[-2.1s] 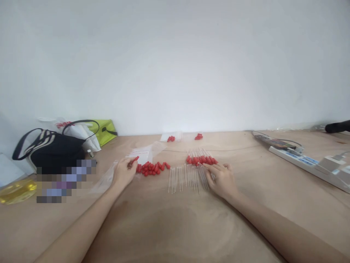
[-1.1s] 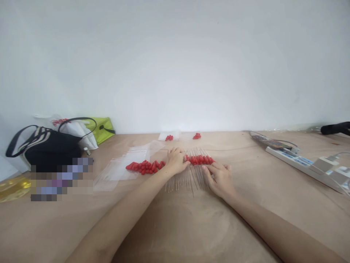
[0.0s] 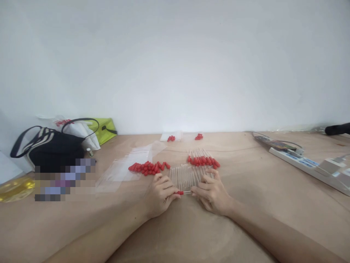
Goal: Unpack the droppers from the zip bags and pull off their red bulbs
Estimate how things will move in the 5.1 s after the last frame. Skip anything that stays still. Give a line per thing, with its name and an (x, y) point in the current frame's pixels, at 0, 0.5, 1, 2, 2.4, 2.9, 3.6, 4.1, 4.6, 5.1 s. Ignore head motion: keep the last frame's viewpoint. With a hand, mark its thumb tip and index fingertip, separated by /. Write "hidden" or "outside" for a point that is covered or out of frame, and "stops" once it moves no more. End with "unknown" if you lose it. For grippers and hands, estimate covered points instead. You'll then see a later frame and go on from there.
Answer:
red rubber bulb: (180, 193) (171, 186) (139, 160) hidden hidden hidden hidden hidden hidden hidden
clear glass dropper tube: (188, 192) (193, 185) (198, 168) hidden hidden hidden hidden hidden hidden hidden
red rubber bulb: (189, 159) (189, 159) (189, 159) (189, 157) (181, 183) (184, 192) (149, 166) (138, 164) hidden hidden
clear glass dropper tube: hidden hidden hidden hidden (191, 180) (190, 192) (202, 166) hidden hidden hidden
left hand: (180, 193)/(179, 196) (170, 184)/(172, 187) (140, 161)/(140, 158) (189, 157)/(186, 164) (176, 184)/(176, 185) (182, 192)/(181, 195) (149, 168)/(152, 164) (145, 163)/(142, 159) (165, 165)/(163, 165) (195, 157)/(191, 162)
right hand: (194, 193)/(192, 193) (203, 185)/(199, 186) (203, 173)/(199, 172) (194, 187)/(194, 172) (196, 184)/(194, 167) (194, 192)/(193, 191) (209, 169)/(203, 167) (202, 175)/(200, 173) (211, 168)/(210, 176) (216, 165)/(214, 175)

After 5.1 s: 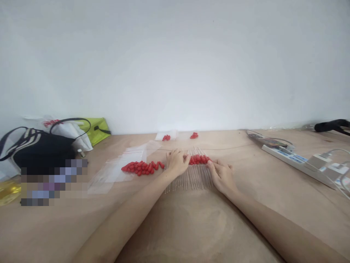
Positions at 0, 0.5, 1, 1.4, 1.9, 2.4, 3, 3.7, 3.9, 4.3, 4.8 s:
red rubber bulb: (188, 159) (167, 183) (174, 186) (174, 190) (146, 157) hidden hidden hidden hidden hidden hidden
clear glass dropper tube: hidden (180, 180) (180, 186) (181, 190) (192, 165) hidden hidden hidden hidden hidden hidden
red rubber bulb: hidden hidden hidden hidden hidden hidden hidden hidden (164, 171) (173, 185) (174, 190)
clear glass dropper tube: hidden hidden hidden hidden hidden hidden hidden (175, 146) (178, 167) (179, 184) (181, 189)
left hand: (189, 156)/(186, 161) (164, 184)/(165, 183) (177, 191)/(178, 185) (174, 189)/(172, 191) (147, 160)/(149, 157) (152, 158)/(149, 162) (184, 157)/(182, 163) (174, 153)/(173, 154) (166, 172)/(166, 172) (173, 185)/(173, 186) (171, 189)/(170, 192)
right hand: (210, 163)/(208, 174) (187, 189)/(182, 174) (184, 187)/(180, 185) (186, 190)/(185, 191) (200, 170)/(193, 167) (196, 173)/(192, 173) (189, 179)/(190, 176) (193, 175)/(192, 168) (191, 178)/(193, 160) (183, 189)/(179, 184) (188, 189)/(189, 192)

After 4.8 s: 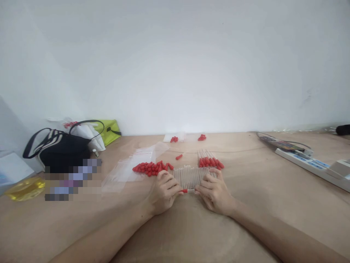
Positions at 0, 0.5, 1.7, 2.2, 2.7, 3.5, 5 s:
red rubber bulb: (184, 191) (145, 159) hidden hidden hidden hidden hidden
clear glass dropper tube: (191, 191) (202, 168) hidden hidden hidden hidden hidden
red rubber bulb: (179, 157) (179, 157) (179, 157) (184, 156) (176, 176) (184, 192) (139, 180)
clear glass dropper tube: (186, 153) (186, 153) (186, 153) (189, 153) (189, 171) (191, 192) hidden
left hand: (182, 190)/(180, 193) (145, 161)/(147, 157) (150, 157)/(150, 157) (184, 158)/(178, 158) (175, 176)/(174, 177) (183, 191)/(183, 193) (144, 187)/(138, 179)
right hand: (199, 190)/(199, 194) (209, 174)/(203, 172) (200, 181)/(201, 177) (204, 178)/(204, 177) (201, 183)/(200, 165) (197, 192)/(195, 193) (207, 177)/(206, 174)

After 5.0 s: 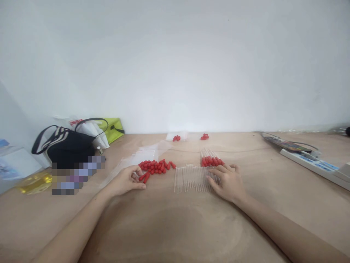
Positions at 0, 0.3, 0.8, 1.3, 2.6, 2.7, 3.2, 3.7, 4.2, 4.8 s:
red rubber bulb: hidden hidden hidden (204, 158) (187, 191) (187, 191) (172, 175) (148, 157) (142, 162) hidden
clear glass dropper tube: hidden hidden hidden hidden (194, 191) (194, 191) (206, 170) (205, 168) hidden hidden
left hand: (147, 185)/(141, 177) (146, 179)/(140, 174) (195, 167)/(190, 166) (207, 162)/(201, 162) (186, 191)/(186, 193) (186, 192)/(186, 194) (168, 175)/(174, 172) (149, 159)/(145, 153) (150, 160)/(148, 158) (204, 165)/(199, 164)
right hand: (209, 176)/(208, 173) (209, 180)/(209, 176) (216, 171)/(214, 172) (219, 167)/(216, 169) (200, 191)/(198, 193) (200, 191)/(197, 193) (213, 175)/(209, 173) (210, 171)/(205, 170) (203, 179)/(203, 177) (217, 167)/(216, 171)

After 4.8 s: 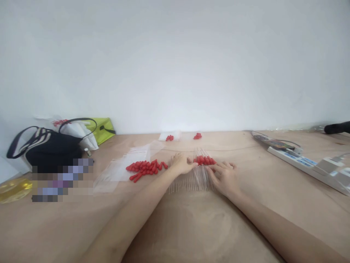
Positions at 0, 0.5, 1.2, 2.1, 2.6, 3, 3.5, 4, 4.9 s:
red rubber bulb: (195, 160) (182, 155) (177, 183) (158, 179) (139, 170) (145, 160) hidden hidden hidden
clear glass dropper tube: hidden (186, 148) (186, 183) (194, 173) (203, 172) hidden hidden hidden hidden
red rubber bulb: hidden hidden hidden hidden hidden hidden hidden (199, 159) (175, 184)
left hand: (196, 165)/(191, 165) (180, 160)/(179, 162) (174, 185)/(176, 182) (154, 180)/(160, 178) (146, 168)/(145, 164) (146, 163)/(142, 163) (162, 167)/(157, 166) (203, 163)/(196, 160) (172, 185)/(172, 184)
right hand: (208, 167)/(207, 171) (207, 168)/(204, 169) (192, 184)/(186, 183) (203, 176)/(199, 176) (205, 174)/(203, 176) (196, 183)/(198, 177) (202, 174)/(203, 173) (214, 165)/(212, 166) (189, 187)/(187, 185)

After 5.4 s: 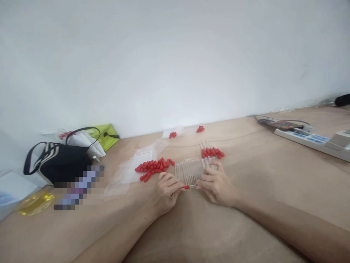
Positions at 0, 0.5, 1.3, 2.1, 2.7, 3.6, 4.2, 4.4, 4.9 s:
red rubber bulb: (186, 187) (155, 165) (142, 166) hidden hidden hidden hidden hidden hidden
clear glass dropper tube: (194, 186) (206, 160) hidden hidden hidden hidden hidden hidden hidden
red rubber bulb: hidden hidden hidden (207, 149) (199, 176) (208, 178) (228, 159) (224, 158) (222, 162)
clear glass dropper tube: hidden hidden hidden hidden (190, 178) (182, 180) (178, 166) (181, 176) hidden
left hand: (184, 187)/(186, 190) (153, 169)/(156, 165) (150, 161)/(148, 160) (177, 179)/(178, 178) (188, 179)/(189, 179) (176, 180)/(178, 183) (176, 170)/(181, 165) (182, 176)/(183, 172) (185, 187)/(188, 173)
right hand: (198, 185)/(198, 187) (213, 162)/(210, 163) (196, 172)/(199, 168) (204, 148)/(207, 153) (201, 177)/(200, 175) (210, 178)/(208, 180) (225, 160)/(227, 163) (221, 162)/(224, 165) (220, 152)/(224, 151)

